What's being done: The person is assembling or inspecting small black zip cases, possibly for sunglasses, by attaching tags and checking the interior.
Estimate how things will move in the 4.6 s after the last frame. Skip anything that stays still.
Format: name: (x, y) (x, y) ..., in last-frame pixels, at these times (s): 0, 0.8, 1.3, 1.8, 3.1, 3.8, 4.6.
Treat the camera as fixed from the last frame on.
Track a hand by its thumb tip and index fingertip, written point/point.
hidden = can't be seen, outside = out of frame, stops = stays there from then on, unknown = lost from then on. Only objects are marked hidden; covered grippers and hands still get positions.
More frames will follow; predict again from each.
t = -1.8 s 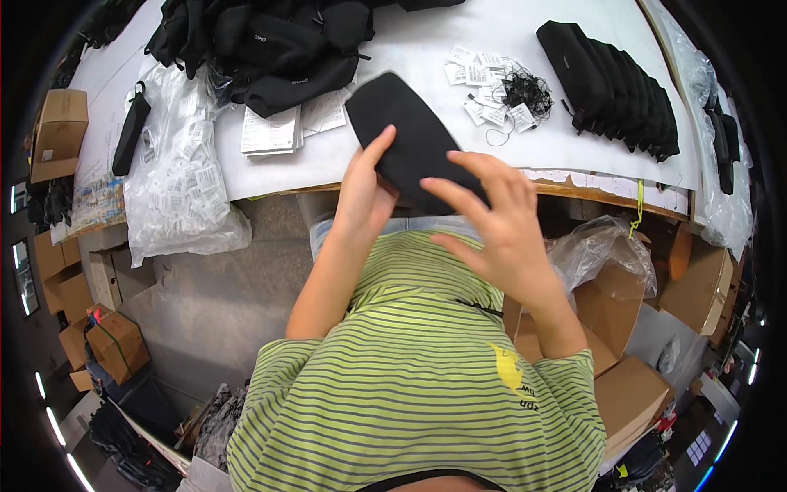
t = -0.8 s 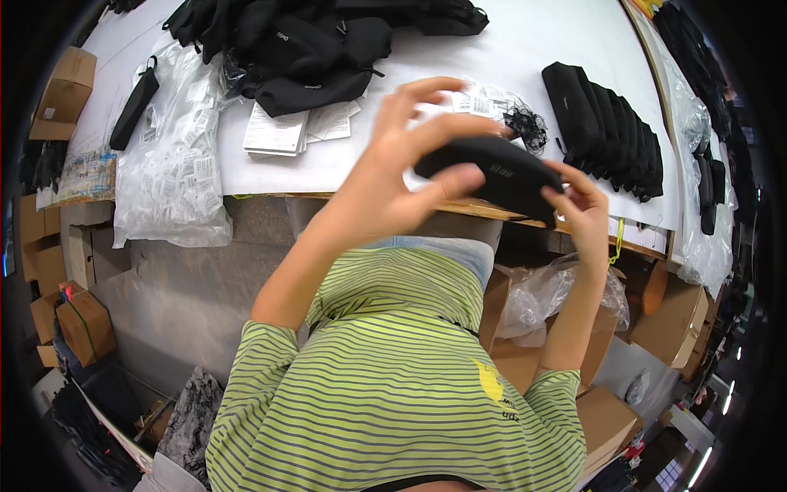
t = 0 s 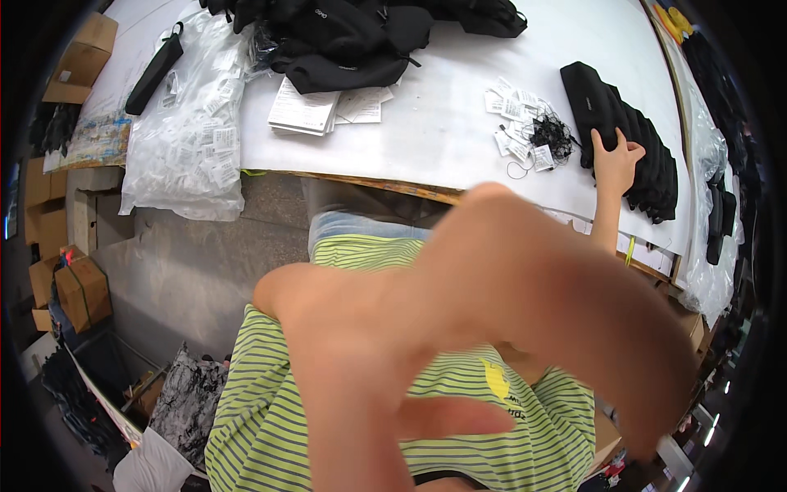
black zip case: (406, 30) (406, 30) (406, 30) (406, 30) (406, 30) outside (437, 126)
gray and white hang tag cards: (303, 108) (300, 107) (271, 110) (407, 150) (433, 202) (459, 198) hidden
thin black tag string: (516, 170) (519, 169) (624, 111) (500, 166) (459, 175) (495, 202) (477, 194)
left hand: (491, 292)/(518, 238) (295, 111)/(267, 95) (258, 115)/(243, 114) (429, 166)/(406, 118) (438, 160)/(431, 166) outside (439, 194)/(453, 184)
right hand: (598, 130)/(613, 125) (522, 177)/(527, 179) (621, 113)/(620, 116) (484, 168)/(489, 167) (453, 201)/(455, 206) (477, 212)/(478, 215) (472, 206)/(476, 205)

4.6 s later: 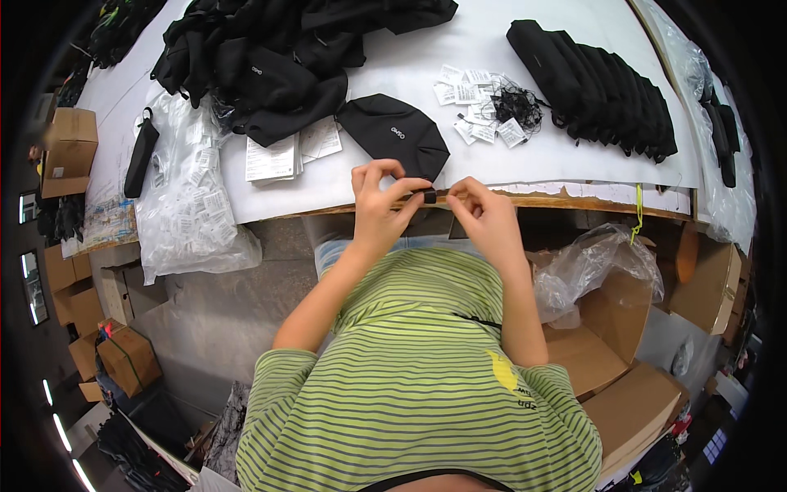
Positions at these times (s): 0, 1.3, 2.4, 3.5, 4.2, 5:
black zip case: (396, 135) (392, 146) (394, 141) (409, 197) (382, 190) (390, 236)
gray and white hang tag cards: hidden (421, 220) (447, 243) (460, 245) (460, 268) (469, 243)
left hand: (418, 199)/(426, 186) (426, 207)/(424, 207) (418, 221)/(414, 204) (384, 238)/(397, 229) (366, 219)/(358, 207) (380, 242)/(372, 241)
right hand: (452, 203)/(457, 200) (435, 198)/(437, 190) (415, 165)/(412, 144) (452, 170)/(439, 154) (451, 250)/(434, 193) (472, 240)/(479, 221)

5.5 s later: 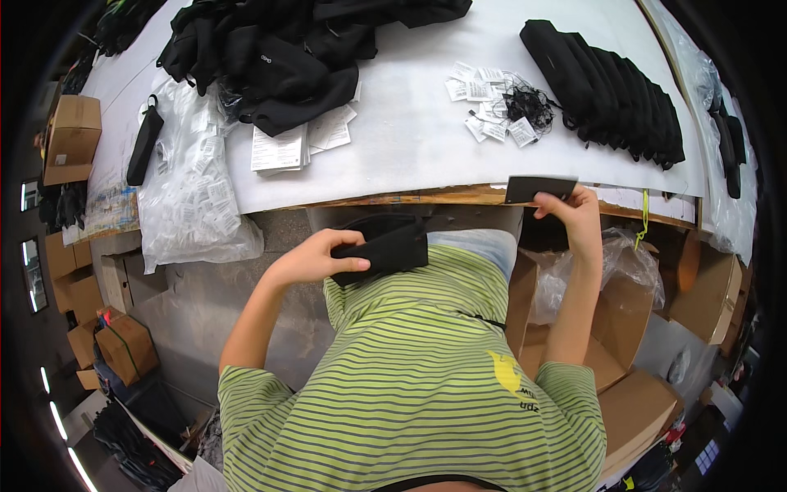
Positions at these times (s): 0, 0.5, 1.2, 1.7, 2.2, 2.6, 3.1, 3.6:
black zip case: (379, 247) (405, 251) (437, 259) (467, 222) (454, 174) (405, 158) (460, 220) (399, 159)
gray and white hang tag cards: (539, 189) (494, 154) hidden hidden hidden hidden hidden hidden
small white sachet: (475, 128) (475, 128) (475, 128) (446, 112) (463, 177) hidden hidden hidden
left hand: (370, 264)/(360, 258) (395, 277)/(382, 266) (457, 207)/(452, 199) (446, 127)/(434, 114) (413, 152)/(378, 105) (395, 152)/(397, 133) (463, 196)/(464, 188) (382, 132)/(400, 133)
right hand: (537, 196)/(534, 192) (508, 151)/(499, 169) (461, 281)/(469, 268) (492, 262)/(502, 251) (482, 220)/(487, 206) (495, 206)/(492, 214) (510, 155)/(517, 146) (460, 230)/(472, 205)

